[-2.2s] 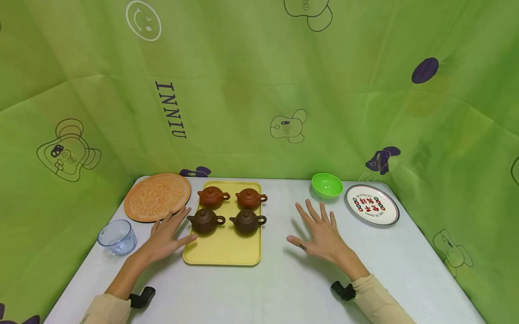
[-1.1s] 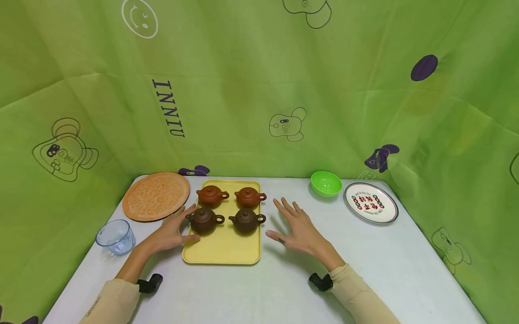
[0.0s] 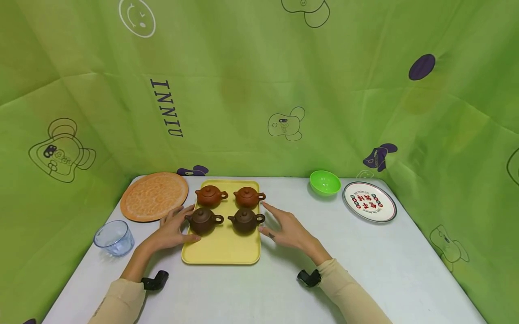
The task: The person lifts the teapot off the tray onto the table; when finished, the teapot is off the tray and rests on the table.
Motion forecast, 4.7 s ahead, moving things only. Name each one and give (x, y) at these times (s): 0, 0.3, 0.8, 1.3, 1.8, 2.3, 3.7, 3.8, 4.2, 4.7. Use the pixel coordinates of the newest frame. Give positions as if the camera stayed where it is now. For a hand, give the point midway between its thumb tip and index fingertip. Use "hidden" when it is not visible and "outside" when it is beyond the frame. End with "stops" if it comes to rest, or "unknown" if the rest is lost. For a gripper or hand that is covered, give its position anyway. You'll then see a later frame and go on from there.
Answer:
dark brown clay teapot: (245, 221) (245, 221) (245, 221) (245, 221) (245, 221) (246, 220) (261, 211) (264, 210) (274, 207) (281, 204)
right hand: (260, 216) (259, 216) (258, 215) (258, 217) (258, 218) (258, 218) (276, 208) (279, 207) (289, 204) (295, 201)

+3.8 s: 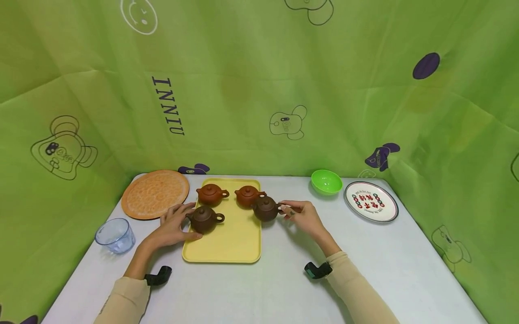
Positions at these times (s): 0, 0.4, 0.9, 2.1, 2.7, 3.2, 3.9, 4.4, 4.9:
dark brown clay teapot: (265, 209) (275, 206) (282, 203) stops
right hand: (280, 206) (291, 204) (297, 200) (299, 200) (300, 199) (298, 194) (269, 195) (249, 205) (231, 212)

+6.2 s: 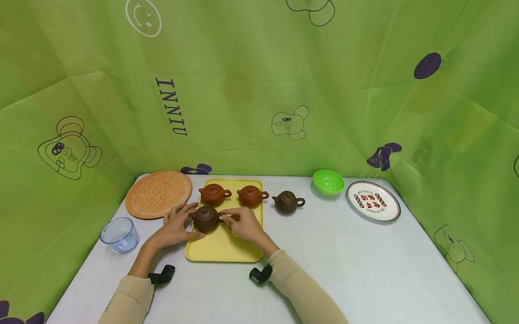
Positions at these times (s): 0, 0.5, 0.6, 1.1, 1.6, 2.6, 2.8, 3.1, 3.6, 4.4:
dark brown clay teapot: (206, 220) (206, 220) (206, 220) (210, 219) (224, 215) (263, 218) (272, 217) (284, 218) (298, 218) (316, 211)
right hand: (219, 217) (219, 217) (219, 217) (224, 215) (239, 212) (278, 214) (288, 215) (300, 215) (315, 215) (334, 210)

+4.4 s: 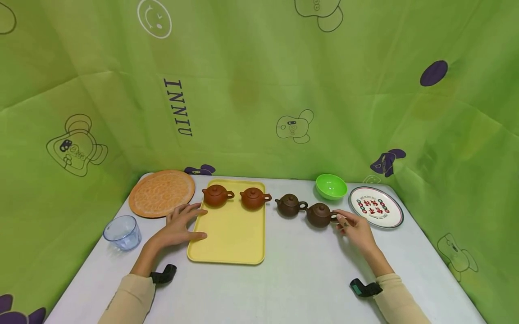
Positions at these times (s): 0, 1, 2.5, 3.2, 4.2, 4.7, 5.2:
right hand: (337, 214) (340, 210) (339, 209) (337, 200) (283, 193) (270, 193) (265, 194)

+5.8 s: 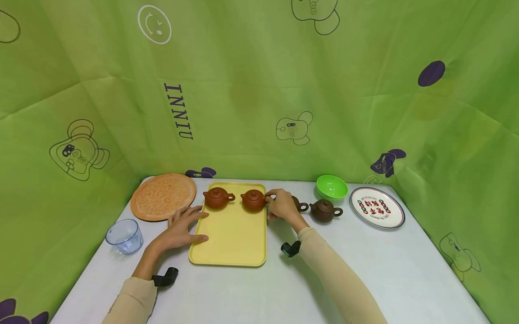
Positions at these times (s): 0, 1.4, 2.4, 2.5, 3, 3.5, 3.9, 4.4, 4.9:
reddish-orange clay teapot: (254, 201) (252, 200) (264, 209) (267, 211) (281, 220) (288, 228) stops
right hand: (264, 197) (264, 195) (278, 207) (282, 208) (295, 218) (304, 225) stops

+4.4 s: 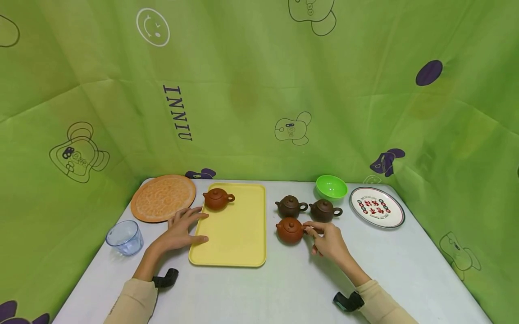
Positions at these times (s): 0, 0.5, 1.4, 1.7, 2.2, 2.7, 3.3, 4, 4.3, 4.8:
right hand: (305, 228) (305, 228) (305, 227) (305, 227) (305, 226) (303, 218) (271, 205) (243, 198) (238, 197) (232, 196)

